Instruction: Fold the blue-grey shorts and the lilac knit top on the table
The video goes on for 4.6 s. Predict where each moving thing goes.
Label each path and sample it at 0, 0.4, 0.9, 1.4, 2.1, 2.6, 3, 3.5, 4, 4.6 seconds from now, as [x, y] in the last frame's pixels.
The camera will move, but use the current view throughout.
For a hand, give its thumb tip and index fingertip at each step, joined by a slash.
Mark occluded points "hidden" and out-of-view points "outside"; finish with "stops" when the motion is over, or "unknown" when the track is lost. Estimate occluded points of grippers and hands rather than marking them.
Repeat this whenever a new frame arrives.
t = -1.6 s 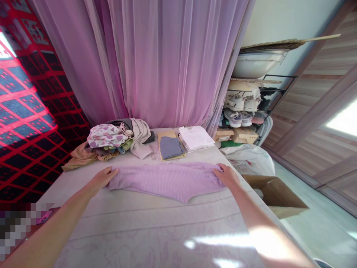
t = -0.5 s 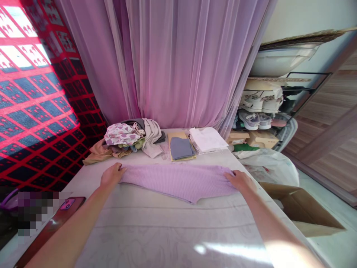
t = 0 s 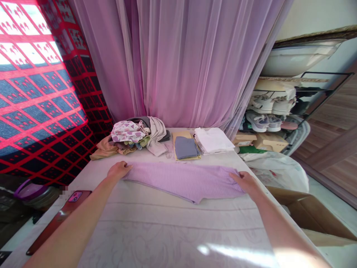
lilac ribbed knit garment: [183, 181] [180, 178] [173, 187] [175, 187] [172, 186] stops
left hand: [132, 165]/[127, 168] [118, 162]/[117, 168] [113, 181]/[113, 181] [121, 190]/[116, 192] [115, 186]/[112, 183] [137, 197]/[138, 190] [135, 193]/[139, 186] [137, 196]/[139, 186] [135, 196]/[137, 191] [132, 196]/[133, 197]
right hand: [229, 172]/[234, 177] [236, 160]/[239, 163] [210, 196]/[202, 193] [199, 209]/[196, 206] [198, 209]/[194, 207] [200, 214]/[195, 213] [202, 214]/[197, 214] [200, 212]/[194, 207] [203, 222]/[194, 216] [202, 213]/[197, 211]

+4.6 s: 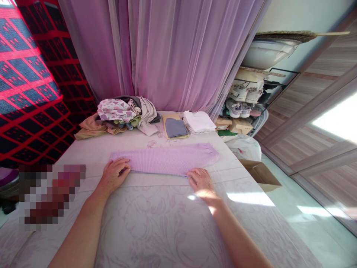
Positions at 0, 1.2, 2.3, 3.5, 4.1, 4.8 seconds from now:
left hand: [128, 169]/[129, 170] [176, 170]/[179, 166] [184, 174]/[186, 166] [174, 166]/[172, 156] [169, 161]/[170, 156] [153, 146]/[149, 151]
right hand: [190, 176]/[186, 176] [208, 148]/[208, 145] [208, 146]/[212, 146] [181, 147]/[182, 146] [176, 155]/[174, 153] [175, 156]/[173, 152]

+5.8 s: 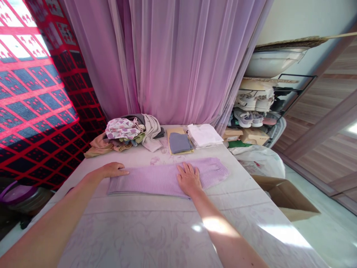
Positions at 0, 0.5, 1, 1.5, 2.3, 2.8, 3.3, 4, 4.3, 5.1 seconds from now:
lilac ribbed knit garment: [167, 179] [169, 179] [169, 179] [171, 179] [170, 179] [166, 179] [167, 179] [169, 178] [168, 151] [166, 178]
left hand: [130, 172]/[120, 175] [122, 172]/[118, 172] [114, 180]/[112, 177] [117, 184]/[108, 193] [140, 180]/[142, 174] [151, 182]/[147, 172] [150, 182]/[147, 171] [128, 175]/[127, 173] unknown
right hand: [179, 174]/[177, 166] [179, 175]/[178, 167] [179, 174]/[178, 167] [180, 174]/[178, 167] [179, 174]/[177, 167] [196, 169]/[197, 162] [215, 160]/[219, 157] [221, 162]/[220, 159] [230, 150]/[225, 143] [225, 180]/[226, 176]

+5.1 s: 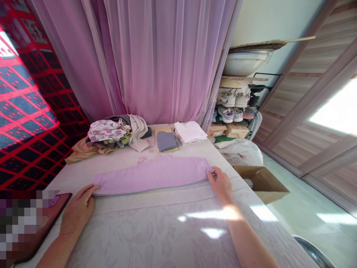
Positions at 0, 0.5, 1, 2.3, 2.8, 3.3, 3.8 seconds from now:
left hand: [91, 196]/[98, 186] [153, 193]/[157, 187] [161, 194]/[162, 182] [151, 187]/[153, 180] [152, 187]/[152, 178] stops
right hand: [209, 172]/[210, 169] [213, 171]/[214, 167] [207, 176]/[205, 174] [163, 157]/[163, 158] [164, 155]/[165, 155] [170, 172]/[168, 165] [180, 165]/[180, 159]

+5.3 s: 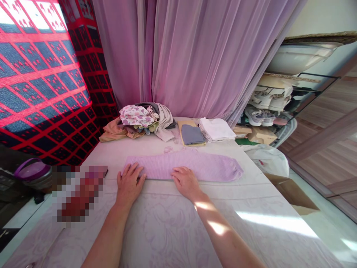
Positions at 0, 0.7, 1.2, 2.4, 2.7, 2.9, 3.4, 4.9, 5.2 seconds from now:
left hand: [143, 174]/[143, 168] [133, 170]/[133, 164] [131, 171]/[130, 164] [127, 169]/[128, 164] [126, 168]/[127, 164] [123, 167]/[125, 162] [126, 171]/[127, 164] [155, 181]/[155, 181] [155, 181]/[155, 177]
right hand: [176, 174]/[171, 172] [164, 166]/[161, 164] [164, 160]/[161, 156] [159, 177]/[156, 175] [159, 175]/[158, 174] [158, 178]/[157, 179] [164, 178]/[161, 179] [211, 175]/[207, 175] [222, 174]/[217, 172]

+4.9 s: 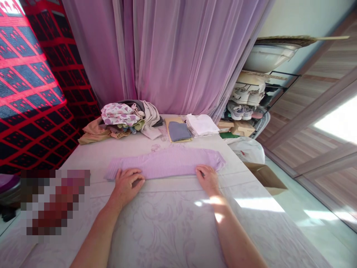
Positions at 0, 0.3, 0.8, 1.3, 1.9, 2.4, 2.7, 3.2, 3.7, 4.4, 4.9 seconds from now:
left hand: [142, 180]/[143, 181] [142, 181]/[143, 177] [142, 180]/[143, 175] [140, 180]/[142, 174] [140, 181]/[142, 174] [141, 182]/[143, 175] [141, 182]/[144, 176] [136, 179]/[137, 177] [135, 178]/[137, 179] [136, 181]/[138, 179] [149, 187]/[151, 176]
right hand: [197, 169]/[194, 170] [207, 167]/[203, 165] [225, 165]/[220, 162] [219, 165]/[220, 162] [225, 162]/[221, 158] [212, 165]/[208, 164] [214, 164]/[210, 163] [197, 173]/[194, 174] [199, 170]/[197, 172] [199, 173]/[198, 173] [175, 185]/[170, 176]

